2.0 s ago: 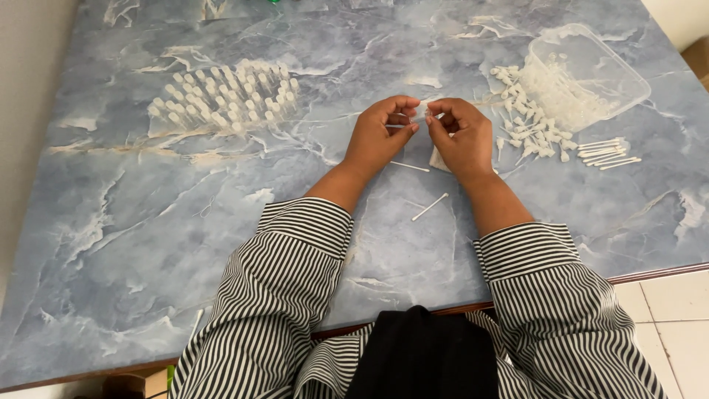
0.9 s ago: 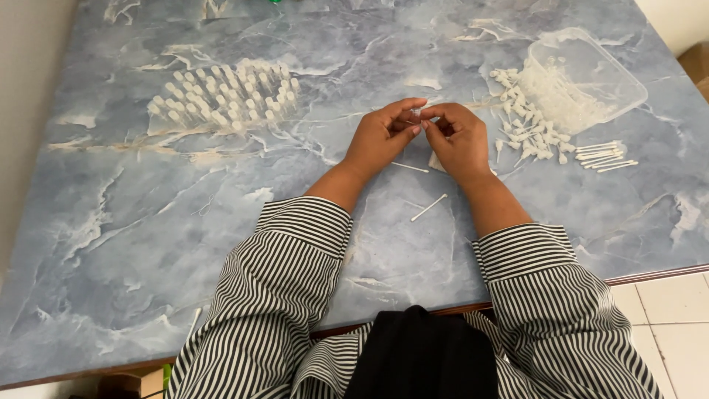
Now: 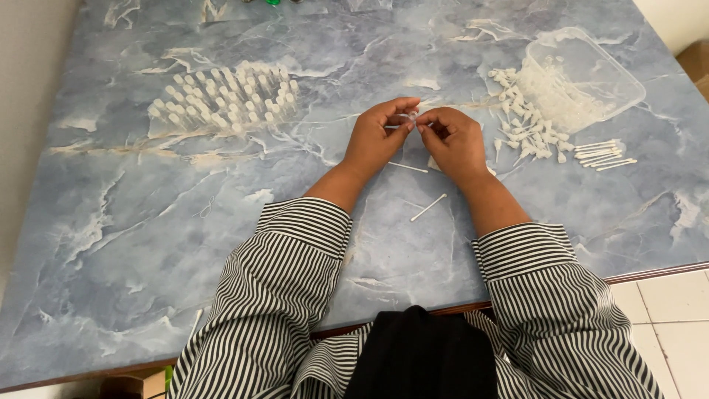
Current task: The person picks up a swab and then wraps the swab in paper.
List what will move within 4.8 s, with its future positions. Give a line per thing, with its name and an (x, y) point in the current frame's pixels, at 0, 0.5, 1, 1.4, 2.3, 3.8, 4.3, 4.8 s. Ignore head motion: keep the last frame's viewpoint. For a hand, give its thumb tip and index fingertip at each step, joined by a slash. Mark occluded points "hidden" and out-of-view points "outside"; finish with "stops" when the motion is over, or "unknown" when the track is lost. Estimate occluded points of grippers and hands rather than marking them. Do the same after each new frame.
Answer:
folded white tissue paper: (433, 164) (433, 164) (433, 164) (433, 164) (433, 164) (440, 152) (444, 152) (437, 138)
small clear vial: (409, 117) (410, 118) (414, 120) (416, 112) (418, 111) (392, 115) (393, 116) (402, 115)
left hand: (414, 124)/(418, 100) (413, 123)/(418, 102) (415, 127)/(420, 107) (419, 121)/(418, 97) (421, 122)/(417, 98) (405, 112)/(403, 90) (407, 114)/(406, 95) (413, 120)/(412, 102)
right hand: (422, 127)/(420, 122) (422, 126)/(420, 123) (414, 127)/(421, 112) (425, 119)/(426, 109) (427, 115)/(430, 105) (438, 127)/(439, 114) (438, 139)/(443, 124) (435, 122)/(438, 106)

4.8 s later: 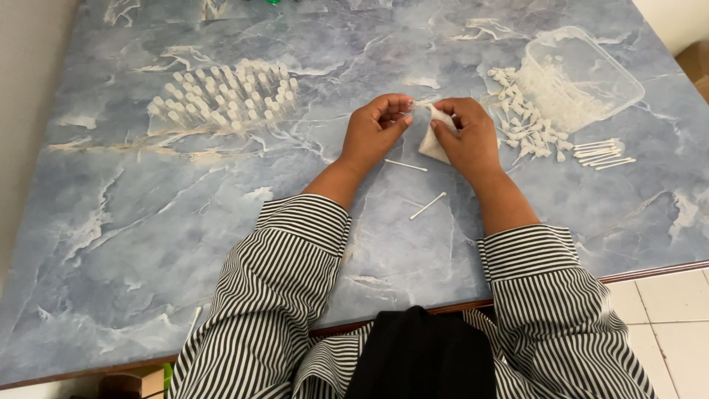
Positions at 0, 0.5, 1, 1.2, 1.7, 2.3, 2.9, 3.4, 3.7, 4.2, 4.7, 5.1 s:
folded white tissue paper: (436, 137) (432, 125) (422, 120) (419, 113) (424, 104) (417, 126) (420, 126) (420, 126) (421, 128) (426, 122) (426, 137) (431, 121)
small clear vial: (402, 114) (418, 118) (411, 112) (407, 111) (408, 112) (406, 109) (407, 107) (408, 109) stops
left hand: (413, 119)/(412, 101) (423, 130)/(424, 112) (418, 123)/(416, 103) (413, 121)/(411, 101) (417, 121)/(413, 101) (413, 120)/(412, 98) (411, 114)/(409, 91) (412, 115)/(412, 97) (412, 120)/(414, 102) stops
right hand: (435, 121)/(438, 105) (430, 114)/(440, 94) (428, 112)/(427, 111) (411, 129)/(422, 104) (434, 110)/(433, 92) (420, 119)/(421, 100) (423, 118)/(424, 102) (424, 118)/(425, 102) (420, 122)/(422, 105) (421, 123)/(426, 102) (418, 128)/(425, 107) (422, 125)/(427, 105)

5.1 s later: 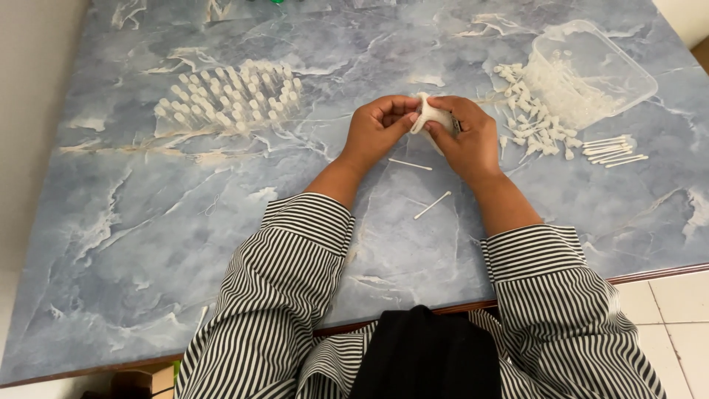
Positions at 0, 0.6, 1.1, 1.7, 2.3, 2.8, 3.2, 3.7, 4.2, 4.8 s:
white cotton swab: (410, 164) (410, 164) (410, 164) (410, 164) (410, 164) (410, 164) (410, 164) (410, 164) (403, 160) (429, 118)
folded white tissue paper: (433, 119) (432, 127) (431, 118) (431, 120) (426, 132) (427, 124) (427, 138) (447, 119) (452, 100) (452, 100)
small clear vial: (411, 112) (409, 113) (410, 113) (410, 111) (413, 109) (410, 109) (411, 116) (410, 110) (399, 104) (403, 114)
right hand: (425, 122)/(430, 102) (424, 124)/(433, 101) (422, 126)/(427, 105) (427, 124)/(431, 104) (424, 124)/(429, 103) (425, 123)/(428, 109) (422, 124)/(429, 107) (448, 124)/(454, 103) (407, 164)/(409, 158) (437, 120)/(445, 122)

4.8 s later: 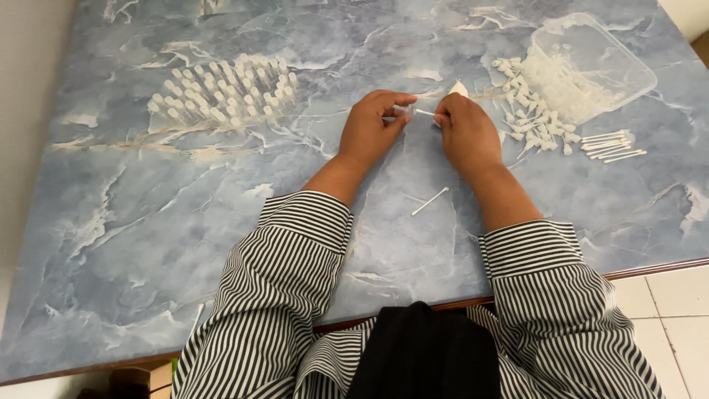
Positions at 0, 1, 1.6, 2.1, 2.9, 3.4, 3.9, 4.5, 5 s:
white cotton swab: (428, 113) (416, 119) stops
right hand: (436, 115)/(444, 117) (433, 120)/(432, 119) (433, 119)/(433, 115) (433, 119)/(432, 117) (432, 122)/(432, 119) (435, 119)/(434, 118) (430, 120)/(430, 119) (428, 122)/(426, 122) (430, 118)/(432, 119)

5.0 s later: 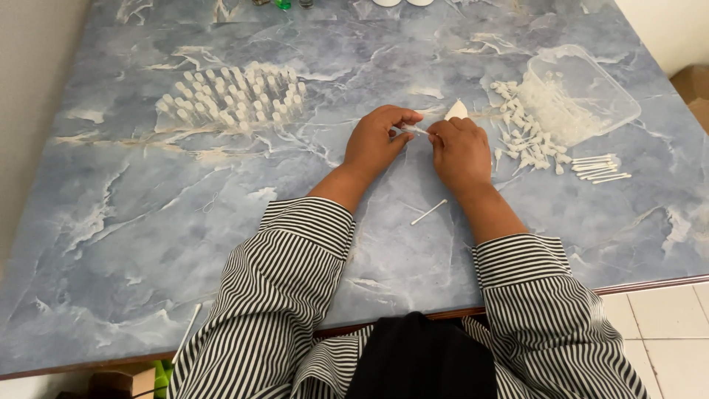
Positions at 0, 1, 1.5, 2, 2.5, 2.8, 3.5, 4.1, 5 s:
white cotton swab: (421, 131) (422, 132) (408, 166) (409, 177) stops
small white cap with thin stem: hidden hidden hidden hidden hidden hidden hidden (503, 148) (422, 149)
left hand: (411, 136)/(418, 118) (408, 137)/(415, 119) (404, 130)/(406, 109) (407, 138)/(410, 124) (404, 142)/(410, 117) (403, 142)/(409, 102) (497, 161)/(507, 152) (502, 155)/(505, 150) (429, 148)/(426, 138)
right hand: (432, 133)/(434, 134) (439, 129)/(439, 132) (412, 165)/(420, 164) (406, 158)/(405, 145) (408, 158)/(408, 149) (416, 151)/(414, 148) (523, 132)/(520, 128) (513, 152)/(509, 147) (450, 137)/(448, 129)

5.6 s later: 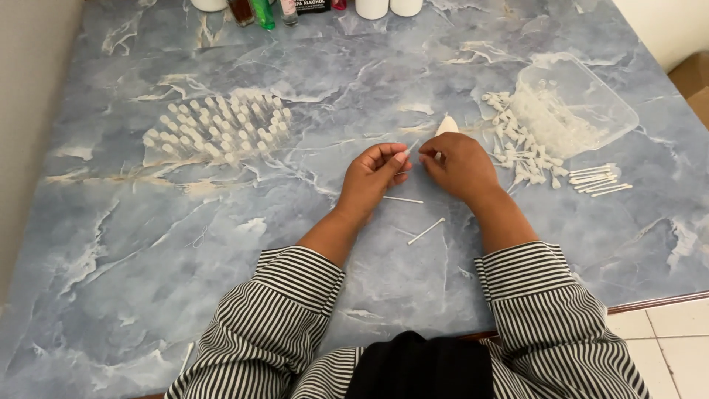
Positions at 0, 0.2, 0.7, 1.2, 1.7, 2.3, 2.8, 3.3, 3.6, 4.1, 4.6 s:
white cotton swab: (403, 199) (403, 199) (393, 194) (413, 163) (409, 156) (411, 158) (407, 222) stops
folded white tissue paper: (448, 124) (448, 124) (448, 124) (448, 124) (448, 124) (448, 124) (448, 124) (444, 160) (422, 180) stops
small white cap with thin stem: (408, 151) (406, 150) (396, 145) (387, 146) (393, 148) (395, 151) (392, 147) (402, 158) (403, 165) hidden hidden
left hand: (403, 155)/(404, 148) (401, 155)/(403, 146) (385, 147)/(398, 139) (389, 147)/(391, 142) (396, 150)/(396, 144) (400, 152)/(400, 146) (396, 152)/(396, 147) (406, 159)/(407, 148) (416, 166)/(413, 157) (414, 167)/(415, 159) (417, 171)/(417, 162)
right hand: (425, 157)/(423, 151) (422, 160)/(423, 155) (402, 193)/(406, 189) (421, 167)/(418, 158) (414, 158)/(411, 156) (418, 160)/(415, 159) (421, 165)/(420, 159) (443, 152)/(443, 146) (418, 158)/(418, 147) (422, 165)/(424, 156) (430, 162)/(430, 157)

